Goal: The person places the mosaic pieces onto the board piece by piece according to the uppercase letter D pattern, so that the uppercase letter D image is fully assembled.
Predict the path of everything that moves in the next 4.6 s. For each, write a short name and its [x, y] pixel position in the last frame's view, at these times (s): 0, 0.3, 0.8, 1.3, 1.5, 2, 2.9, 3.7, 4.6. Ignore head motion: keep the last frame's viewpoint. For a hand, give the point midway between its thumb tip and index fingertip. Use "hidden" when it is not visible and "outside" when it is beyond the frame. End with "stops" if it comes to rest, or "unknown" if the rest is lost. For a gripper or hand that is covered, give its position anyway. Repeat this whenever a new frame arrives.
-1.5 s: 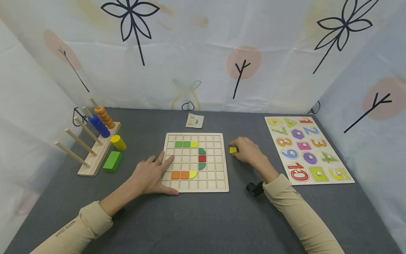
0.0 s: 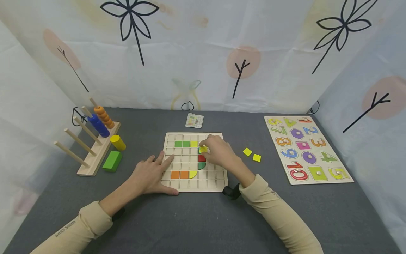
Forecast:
yellow square mosaic tile: [203, 150] [191, 153] [178, 162] [177, 164] stops
right hand: [199, 151] [186, 155] [174, 164] [173, 166] [174, 166] [173, 167] [193, 152] [240, 150] [246, 153]

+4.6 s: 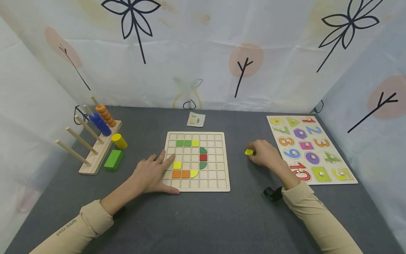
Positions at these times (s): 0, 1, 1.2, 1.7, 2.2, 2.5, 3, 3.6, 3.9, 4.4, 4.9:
yellow square mosaic tile: [249, 152] [219, 149] [210, 149] [187, 154] [178, 155] stops
right hand: [247, 153] [218, 150] [209, 150] [186, 155] [177, 157] [178, 157] [178, 157] [180, 155] [187, 152] [215, 148] [237, 154]

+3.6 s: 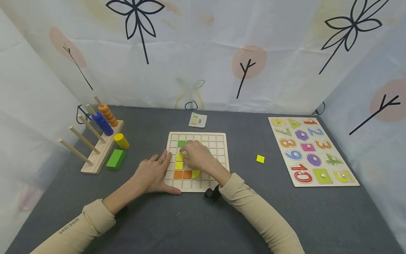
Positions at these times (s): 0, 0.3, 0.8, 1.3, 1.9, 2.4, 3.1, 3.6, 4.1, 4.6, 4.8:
yellow square mosaic tile: [261, 159] [261, 159] [261, 159] [261, 159] [261, 159] [261, 159] [248, 155] [227, 153] [198, 151] [181, 152] [180, 151]
right hand: [182, 155] [189, 152] [217, 148] [239, 155] [258, 161] [259, 161] [245, 157] [225, 154] [195, 153] [178, 154] [176, 153]

